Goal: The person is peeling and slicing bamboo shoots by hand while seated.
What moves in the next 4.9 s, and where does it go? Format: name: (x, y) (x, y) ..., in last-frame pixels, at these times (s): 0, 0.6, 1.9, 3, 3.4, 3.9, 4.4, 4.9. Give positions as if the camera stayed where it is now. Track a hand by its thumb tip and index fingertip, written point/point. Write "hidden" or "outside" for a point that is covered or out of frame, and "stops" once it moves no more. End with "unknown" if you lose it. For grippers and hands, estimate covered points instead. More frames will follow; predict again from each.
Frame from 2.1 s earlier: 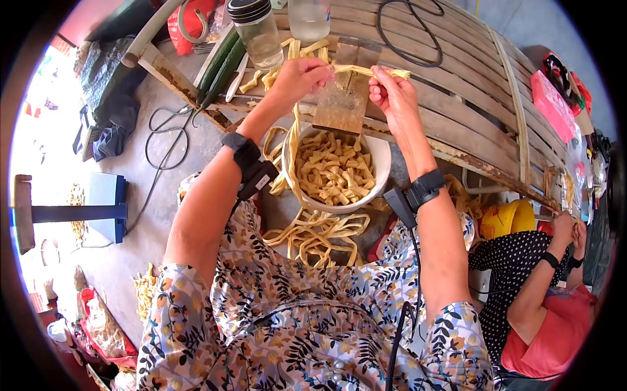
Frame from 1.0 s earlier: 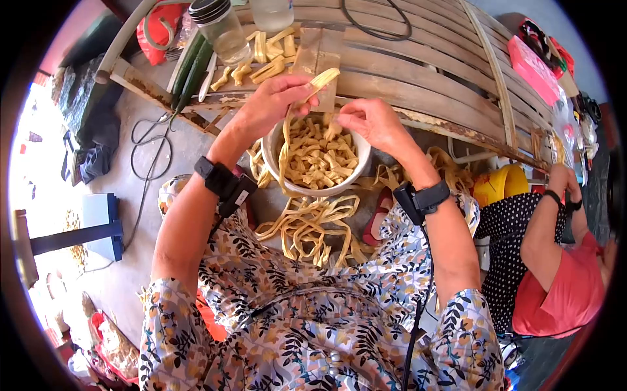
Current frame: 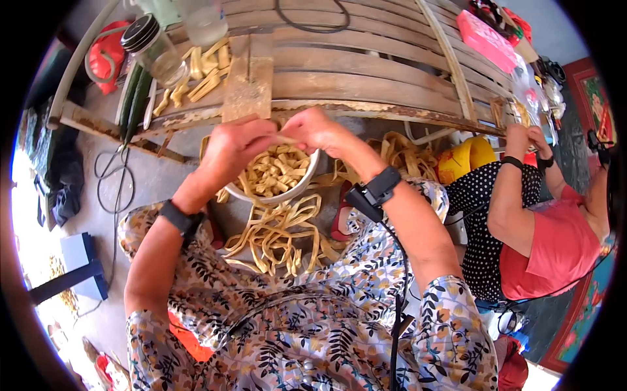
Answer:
long pale yellow strip: (278, 136) (259, 143) (237, 178) (239, 162) (259, 118) (225, 175) (207, 152) (192, 131)
left hand: (270, 140)/(269, 133) (269, 129)/(284, 143) (253, 128)/(258, 141) (258, 114)/(271, 123) (267, 120)/(273, 128) (254, 124)/(261, 136) (235, 108)/(240, 109) (221, 59)/(224, 65)
right hand: (280, 132)/(281, 140) (254, 131)/(251, 118) (260, 124)/(257, 118) (267, 96)/(270, 105) (269, 92)/(269, 98) (259, 115)/(257, 109) (281, 64)/(281, 67) (269, 41)/(269, 45)

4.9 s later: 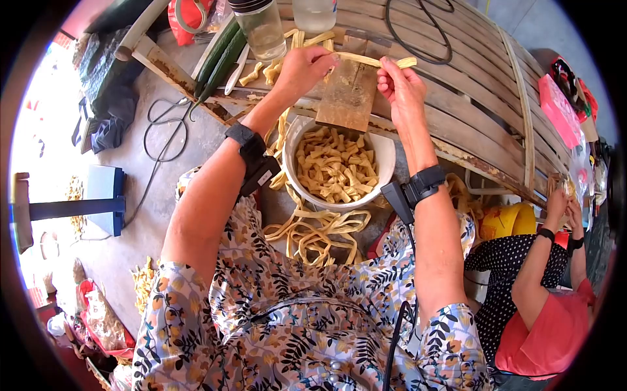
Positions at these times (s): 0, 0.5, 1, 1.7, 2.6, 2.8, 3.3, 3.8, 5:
long pale yellow strip: (284, 117) (288, 126) (352, 117) (363, 134) (357, 140) (355, 138) (322, 182) (316, 186) (317, 166)
short knotted yellow piece: (390, 64) (390, 83) hidden hidden hidden hidden hidden hidden hidden
left hand: (334, 59)/(334, 65) (327, 72)/(336, 81) (340, 123)/(344, 121) (347, 124)/(347, 138) (355, 134)/(352, 138) (358, 144)/(351, 134) (356, 136)/(355, 152) (353, 143)/(356, 157) (366, 126)/(366, 136)
right hand: (386, 59)/(383, 63) (393, 79)/(385, 85) (403, 122)/(396, 124) (366, 156)/(341, 158) (354, 142)/(355, 143) (359, 147)/(359, 142) (397, 118)/(392, 114) (369, 141)/(366, 134) (368, 115)/(361, 119)

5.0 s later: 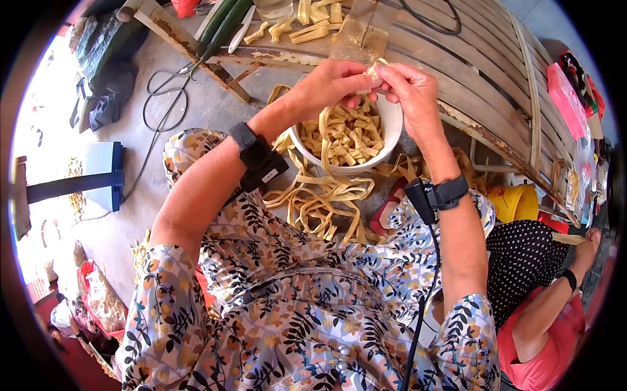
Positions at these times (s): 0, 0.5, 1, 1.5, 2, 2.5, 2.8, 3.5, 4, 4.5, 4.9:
long pale yellow strip: (324, 119) (315, 120) (364, 27) (356, 11) (311, 59) (385, 93) (379, 107) (368, 91) (361, 89) (370, 124) (366, 96)
short knotted yellow piece: hidden hidden hidden (401, 20) (375, 84) hidden hidden hidden hidden hidden hidden
left hand: (378, 78)/(376, 90) (362, 85)/(365, 94) (347, 28)/(347, 37) (342, 13)/(337, 18) (336, 36)/(347, 49) (362, 92)/(375, 83) (367, 100)/(371, 93) (353, 97)/(357, 100) (342, 84)/(346, 77) (350, 114)/(360, 109) (340, 75)/(342, 90)
right hand: (380, 68)/(372, 72) (382, 67)/(376, 69) (402, 27)/(400, 26) (394, 14)/(394, 13) (376, 92)/(374, 78) (396, 65)/(387, 76) (376, 91)/(367, 98) (399, 88)/(396, 84) (383, 97)/(377, 98) (366, 118)/(365, 123) (378, 127)/(346, 111)

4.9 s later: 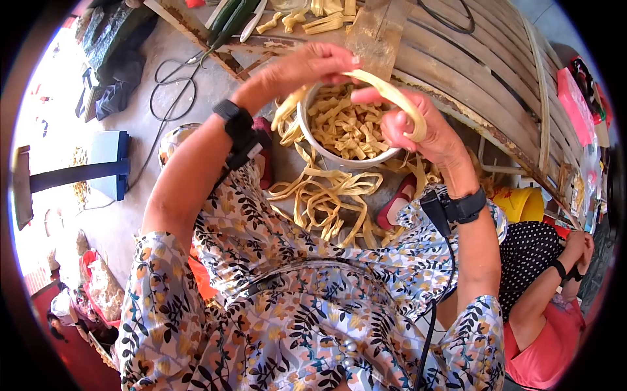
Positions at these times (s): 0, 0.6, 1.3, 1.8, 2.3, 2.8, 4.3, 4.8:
long pale yellow strip: (382, 86) (379, 67) (394, 75) (385, 82) (373, 90) (330, 136) (303, 84) (378, 13)
left hand: (355, 64)/(357, 80) (377, 57)/(389, 76) (382, 59)/(389, 73) (381, 64)/(386, 81) (373, 79)/(375, 84) (376, 86)/(379, 105) (362, 50)/(363, 60) (364, 9)/(361, 14)
right hand: (396, 116)/(362, 100) (417, 77)/(388, 57) (388, 79)/(391, 70) (394, 77)/(392, 73) (381, 89)/(384, 84) (416, 75)/(409, 71) (402, 45)/(391, 46) (418, 15)/(410, 19)

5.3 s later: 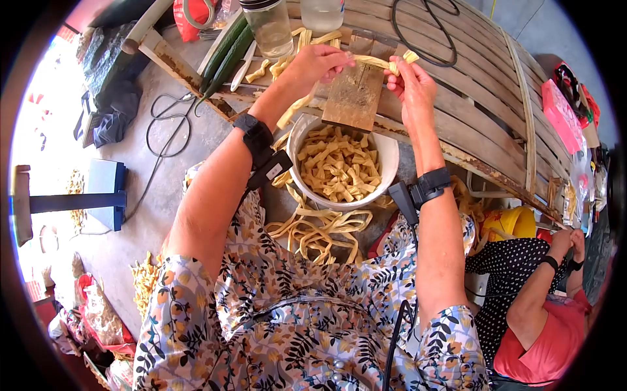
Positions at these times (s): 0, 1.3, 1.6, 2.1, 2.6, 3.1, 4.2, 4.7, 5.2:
long pale yellow strip: (299, 104) (298, 104) (342, 58) (310, 129) (359, 126) (369, 139) (356, 159) (360, 132) (360, 131)
short knotted yellow piece: hidden (393, 63) (397, 76) hidden hidden hidden hidden hidden hidden
left hand: (349, 57)/(350, 65) (349, 55)/(352, 62) (338, 59)/(339, 63) (338, 92)/(347, 90) (348, 131)/(352, 134) (359, 144)/(357, 144) (364, 161)/(376, 172) (355, 120)/(356, 133) (361, 127)/(353, 120)
right hand: (399, 60)/(392, 62) (397, 57)/(390, 61) (399, 70)/(394, 77) (385, 126)/(381, 123) (389, 122)/(382, 116) (380, 130)/(381, 124) (353, 164)/(348, 155) (360, 137)/(363, 130) (364, 134)/(364, 127)

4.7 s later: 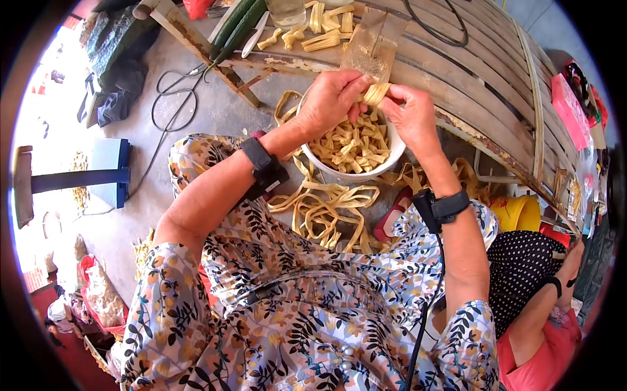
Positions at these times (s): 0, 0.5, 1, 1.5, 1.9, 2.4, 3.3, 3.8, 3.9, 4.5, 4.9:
long pale yellow strip: (374, 95) (374, 95) (376, 89) (382, 104) (378, 101) (372, 105) (385, 92) (374, 95) (373, 92) (373, 82) (379, 28)
left hand: (369, 81)/(369, 95) (374, 90)/(367, 84) (373, 80)/(382, 80) (377, 111)/(376, 106) (375, 109)/(379, 123) (366, 110)/(368, 124) (388, 98)/(388, 110) (376, 104)/(372, 113) (374, 105)/(370, 113) (369, 82)/(369, 94) (368, 24)/(368, 30)
right hand: (374, 100)/(376, 94) (377, 98)/(378, 91) (406, 72)/(404, 68) (401, 87)/(399, 92) (404, 85)/(397, 83) (382, 101)/(379, 102) (394, 79)/(386, 79) (387, 90)/(381, 77) (386, 89)/(381, 78) (393, 75)/(390, 75) (408, 32)/(404, 33)

